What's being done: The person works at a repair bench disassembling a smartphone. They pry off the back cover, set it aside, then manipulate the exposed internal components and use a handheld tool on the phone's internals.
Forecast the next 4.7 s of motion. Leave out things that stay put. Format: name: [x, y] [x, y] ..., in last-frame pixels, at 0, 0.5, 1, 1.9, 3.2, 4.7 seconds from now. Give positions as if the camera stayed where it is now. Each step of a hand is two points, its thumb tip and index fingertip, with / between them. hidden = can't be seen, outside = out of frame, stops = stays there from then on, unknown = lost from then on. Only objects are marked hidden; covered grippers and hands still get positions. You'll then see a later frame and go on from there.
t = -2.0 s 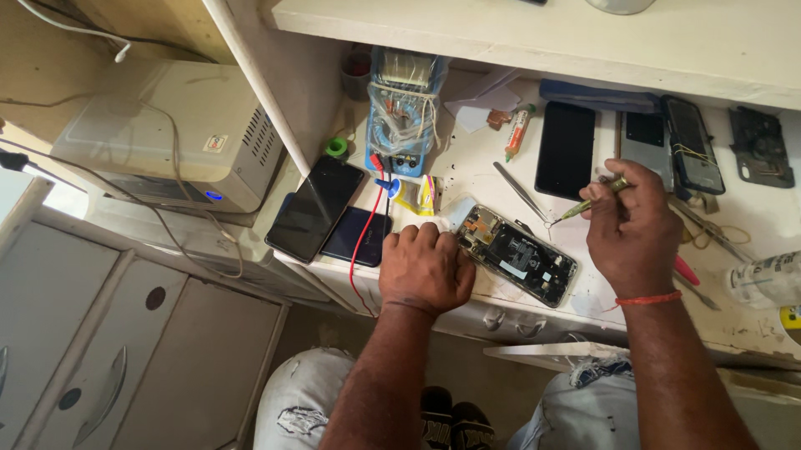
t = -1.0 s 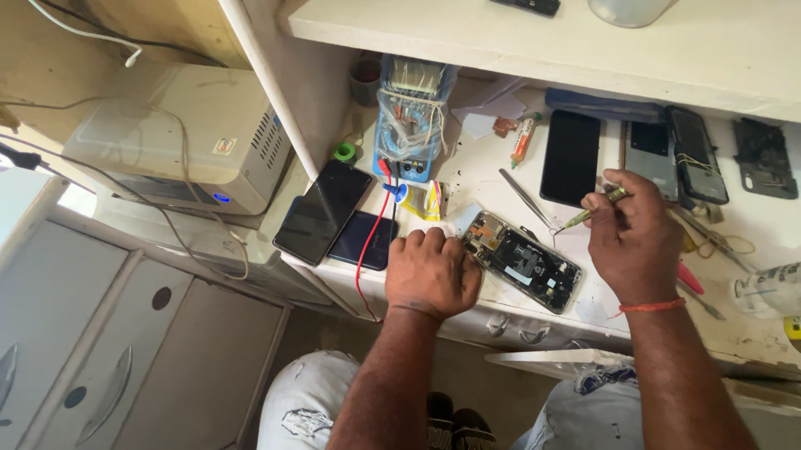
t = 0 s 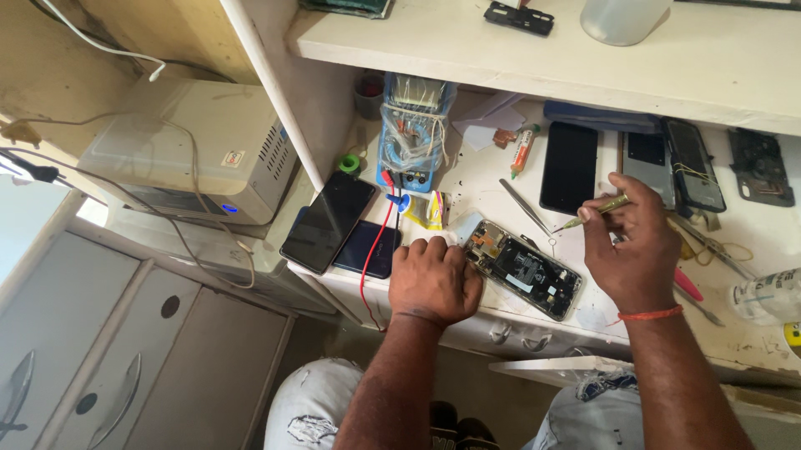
yellow-green precision screwdriver: [592, 214] [588, 215] [590, 210] [567, 210] [537, 233] [529, 238]
left hand: [469, 269]/[455, 266] [470, 269]/[454, 267] [470, 269]/[455, 267] [470, 270]/[454, 267] [471, 269]/[456, 266] [495, 280]/[456, 262]
right hand: [585, 210]/[613, 177] [579, 211]/[606, 178] [579, 207]/[605, 176] [561, 208]/[593, 174] [533, 229]/[548, 191] [524, 240]/[533, 202]

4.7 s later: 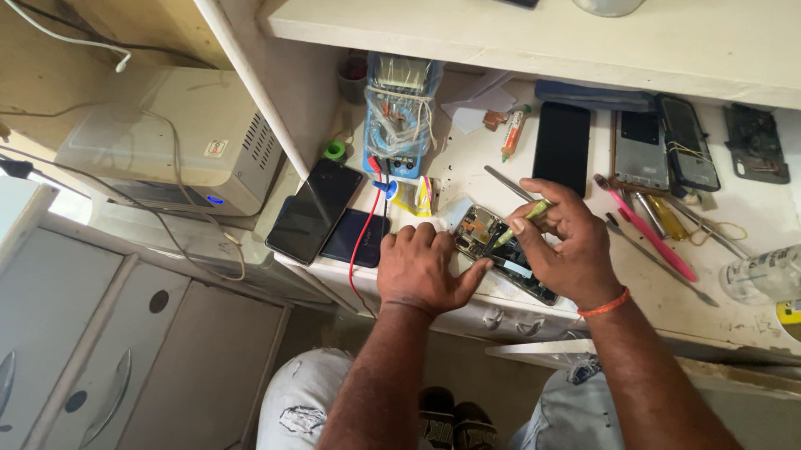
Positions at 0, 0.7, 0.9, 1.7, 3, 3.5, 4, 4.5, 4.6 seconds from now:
yellow-green precision screwdriver: [521, 222] [530, 219] [545, 203] [517, 211] [521, 214] [532, 208] [538, 202] [530, 203] [530, 203]
right hand: [516, 225]/[524, 185] [532, 214]/[550, 176] [545, 199]/[574, 164] [512, 211]/[532, 174] [512, 214]/[531, 176] [528, 206]/[549, 166] [537, 198]/[557, 158] [527, 200]/[545, 162] [527, 201]/[544, 163]

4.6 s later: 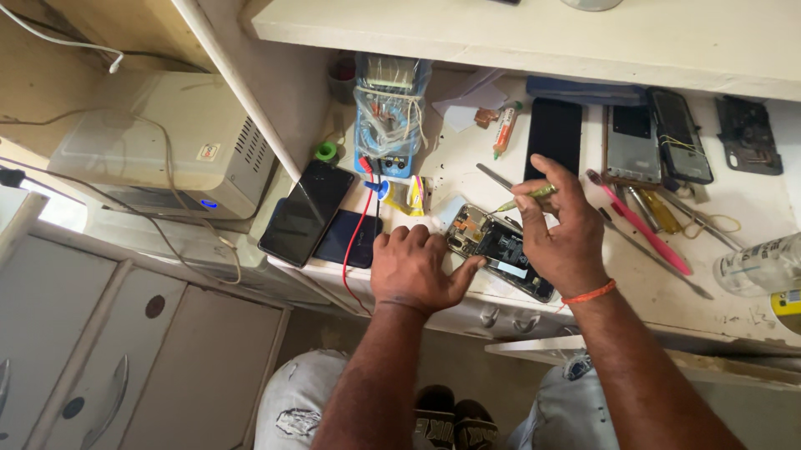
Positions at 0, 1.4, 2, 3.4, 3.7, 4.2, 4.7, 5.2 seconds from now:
yellow-green precision screwdriver: [523, 200] [521, 189] [509, 182] [525, 179] [500, 185] [496, 188] [504, 183] [508, 184]
right hand: [521, 198]/[537, 159] [524, 179]/[549, 134] [509, 176]/[521, 126] [524, 175]/[556, 135] [494, 186]/[523, 146] [490, 189]/[512, 147] [505, 179]/[527, 142] [507, 179]/[527, 144]

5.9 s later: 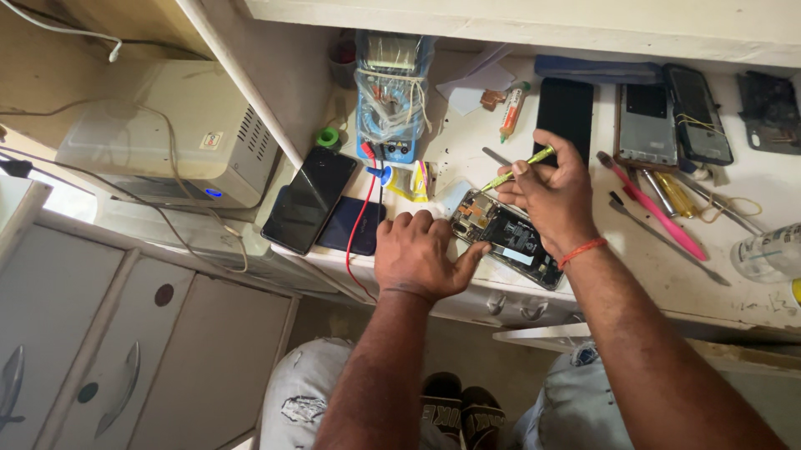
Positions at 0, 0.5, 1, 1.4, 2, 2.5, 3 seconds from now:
yellow-green precision screwdriver: [518, 170] [533, 167] [529, 179] [525, 181] [531, 177] [542, 172] [506, 199]
right hand: [518, 166]/[532, 137] [534, 158]/[558, 117] [526, 171]/[547, 126] [520, 175]/[538, 129] [529, 171]/[550, 129] [546, 162]/[577, 116] [506, 197]/[509, 152]

